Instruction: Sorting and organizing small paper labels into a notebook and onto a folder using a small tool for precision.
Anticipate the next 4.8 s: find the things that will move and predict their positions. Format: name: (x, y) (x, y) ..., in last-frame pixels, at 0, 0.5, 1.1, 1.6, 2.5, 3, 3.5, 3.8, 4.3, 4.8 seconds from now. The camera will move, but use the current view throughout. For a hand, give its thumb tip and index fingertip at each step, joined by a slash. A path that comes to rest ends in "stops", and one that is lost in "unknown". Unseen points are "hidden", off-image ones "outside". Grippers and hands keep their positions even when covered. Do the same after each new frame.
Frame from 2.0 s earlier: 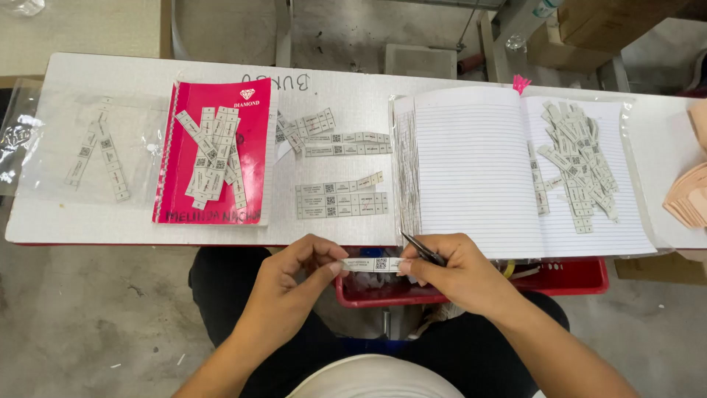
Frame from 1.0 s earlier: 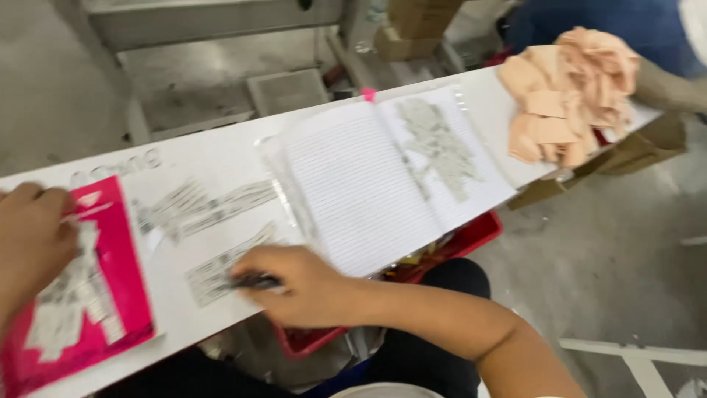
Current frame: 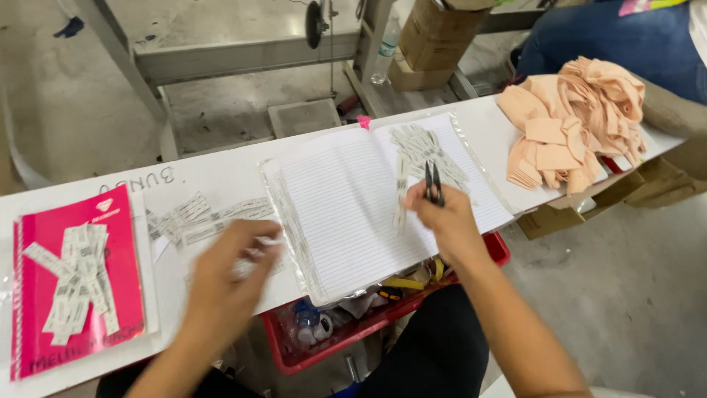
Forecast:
black thread snips: (434, 186) (351, 234) (193, 178) (173, 191) (165, 198) (166, 199) (168, 198) (152, 209) (153, 312) (183, 262)
pink Diamond notebook: (77, 282) (77, 282) (77, 282) (72, 284) (73, 297) (70, 307) (69, 317) (47, 300) (58, 289) (57, 286)
bunch of paper label strips: (77, 282) (77, 282) (60, 274) (95, 278) (93, 302) (106, 327) (96, 341) (55, 321) (69, 310) (71, 307)
QR-code paper label strip: (401, 191) (308, 255) (191, 216) (180, 227) (163, 237) (163, 238) (162, 238) hidden hidden hidden
small white barcode label: (161, 248) (161, 248) (161, 248) (161, 248) (161, 248) (161, 248) (161, 248) (161, 248) (128, 301) (153, 275)
left hand: (274, 250)/(279, 234) (302, 262)/(299, 257) (140, 290)/(120, 275) (142, 304)/(127, 270) (129, 371)/(119, 333) (111, 383)/(130, 354) (97, 392)/(119, 363) (28, 367)/(36, 347) (31, 364)/(46, 342) (30, 361)/(48, 340)
right hand: (406, 201)/(408, 206) (324, 260)/(325, 254) (206, 202)/(208, 204) (189, 206)/(195, 213) (189, 211)/(195, 209) (187, 215)/(194, 216) (192, 216)/(190, 220) (180, 226)/(177, 232) (174, 289)/(145, 292) (177, 277)/(183, 287)

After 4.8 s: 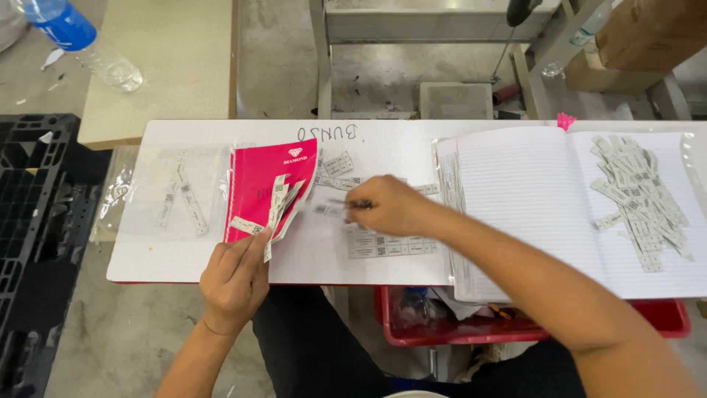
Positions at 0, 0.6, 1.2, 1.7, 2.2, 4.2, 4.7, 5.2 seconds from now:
black thread snips: (356, 205) (380, 191) (330, 154) (393, 197) (343, 179) hidden (696, 165) (662, 146)
pink Diamond notebook: (271, 193) (271, 194) (270, 193) (272, 193) (274, 195) (287, 203) stops
bunch of paper label strips: (276, 213) (276, 214) (273, 208) (278, 209) (280, 212) (305, 221) stops
small white barcode label: (329, 208) (346, 201) (327, 157) (348, 161) stops
left hand: (251, 244)/(266, 233) (250, 243)/(265, 232) (245, 248)/(255, 234) (250, 248)/(262, 236) (258, 250)/(268, 238) (394, 350)/(400, 332) unknown
right hand: (349, 217)/(349, 226) (388, 200)/(388, 219) (344, 161)/(357, 161) (397, 199)/(382, 184) (372, 181)/(337, 168) outside (664, 173)/(660, 166) (640, 161)/(634, 166)

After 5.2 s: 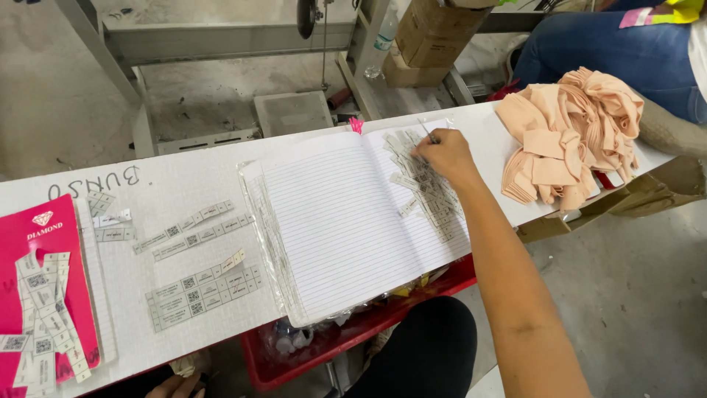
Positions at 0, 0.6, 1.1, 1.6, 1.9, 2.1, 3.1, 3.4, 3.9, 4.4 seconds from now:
black thread snips: (430, 135) (416, 139) (443, 116) (471, 101) (342, 252) (332, 274) (272, 397) (272, 392) (284, 353) (261, 386)
QR-code paper label strip: hidden hidden (425, 139) (426, 128) (304, 282) (282, 335) outside outside (155, 395) (154, 390)
left hand: (205, 387)/(198, 366) (206, 379)/(201, 364) (209, 376)/(204, 360) (250, 351)/(250, 338) (311, 296)/(308, 298) (277, 327)/(269, 351) outside outside outside/(185, 373) outside/(185, 373)
right hand: (420, 149)/(417, 154) (401, 158)/(416, 159) (424, 132)/(430, 130) (432, 115)/(436, 112) (308, 279)/(307, 281) (329, 298)/(308, 306) (279, 391)/outside outside (250, 376)/(256, 379) (269, 390)/outside

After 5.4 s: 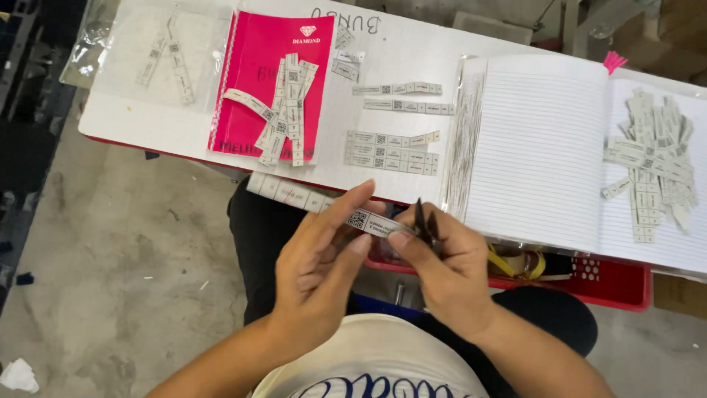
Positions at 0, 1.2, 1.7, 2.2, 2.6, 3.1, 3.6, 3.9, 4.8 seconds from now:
black thread snips: (425, 227) (447, 203) (485, 187) (481, 186) (475, 194) (473, 179) (484, 152) (461, 116) (449, 134)
QR-code paper label strip: (329, 206) (376, 192) (419, 193) (412, 187) (402, 190) (395, 177) (399, 147) (401, 105) (397, 122)
left hand: (361, 240)/(364, 189) (364, 185)/(368, 186) (374, 193)/(380, 179) (370, 189)/(371, 175) (350, 191)/(354, 188) (338, 177)/(341, 173) (352, 143)/(351, 139) (359, 96)/(358, 95) (358, 110)/(358, 106)
right hand: (395, 235)/(397, 242) (411, 223)/(409, 230) (453, 196)/(450, 206) (447, 190)/(446, 204) (445, 192)/(446, 199) (442, 181)/(444, 189) (455, 148)/(457, 160) (445, 118)/(449, 123) (438, 134)/(442, 137)

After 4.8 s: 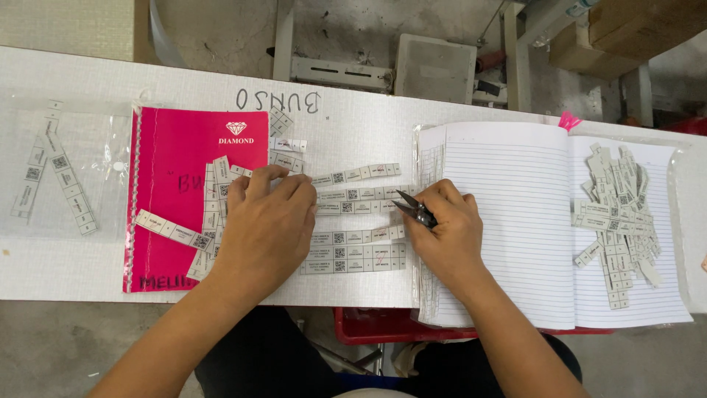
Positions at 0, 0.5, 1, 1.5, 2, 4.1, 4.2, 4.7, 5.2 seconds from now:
black thread snips: (415, 209) (415, 212) (415, 215) (394, 224) (439, 229) (678, 211) (673, 214) (456, 344) (437, 371)
QR-code paper label strip: (356, 207) (355, 209) (356, 211) (354, 197) (366, 193) (373, 195) stops
QR-code paper label strip: (362, 193) (362, 193) (360, 196) (364, 177) stops
left hand: (309, 205)/(307, 199) (306, 212)/(300, 213) (298, 221)/(316, 209) (287, 210)/(310, 206) (318, 303)/(350, 276) (383, 393)/(394, 382) outside/(414, 392) (448, 311)/(468, 288) (432, 307)/(435, 313)
right hand: (403, 210)/(408, 213) (410, 213)/(409, 215) (406, 210)/(406, 198) (404, 220)/(386, 198) (438, 222)/(421, 197) (659, 213)/(650, 216) (657, 213)/(650, 212) (483, 326)/(491, 338) (465, 344)/(465, 351)

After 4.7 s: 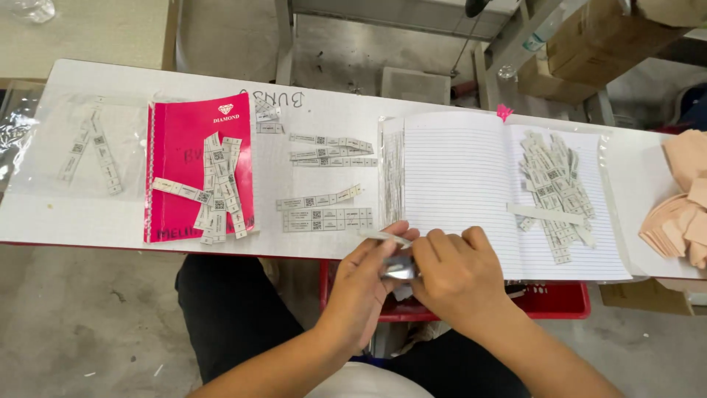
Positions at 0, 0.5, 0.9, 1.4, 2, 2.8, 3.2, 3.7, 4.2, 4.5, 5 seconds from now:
black thread snips: (399, 268) (385, 292) (417, 285) (452, 255) (421, 280) (401, 318) (467, 239) (415, 294) (409, 308) (402, 305) (407, 288)
QR-code paper label strip: (384, 237) (386, 228) (381, 238) (402, 268) (404, 279) (347, 364) (405, 302) (379, 292) (380, 312) (356, 316) (341, 275)
QR-code paper label strip: hidden hidden (398, 295) (380, 286) (378, 279) (362, 315) (297, 322) (378, 326) (365, 331) (357, 334) (345, 338)
left hand: (392, 240)/(411, 227) (380, 240)/(384, 245) (386, 245)/(376, 255) (376, 254)/(370, 260) (403, 282)/(394, 287) (381, 337)/(376, 329) (294, 270)/(290, 266) (395, 297)/(398, 306) (395, 310)/(396, 323) (372, 322)/(354, 324) (366, 293)/(367, 291)
right hand: (420, 252)/(426, 260) (408, 271)/(406, 274) (391, 278)/(406, 297) (416, 255)/(416, 259) (436, 278)/(440, 302) (371, 331)/(362, 309) (437, 258)/(441, 265) (432, 298)/(406, 306) (421, 300)/(421, 331) (376, 308)/(382, 317) (381, 295)/(378, 303)

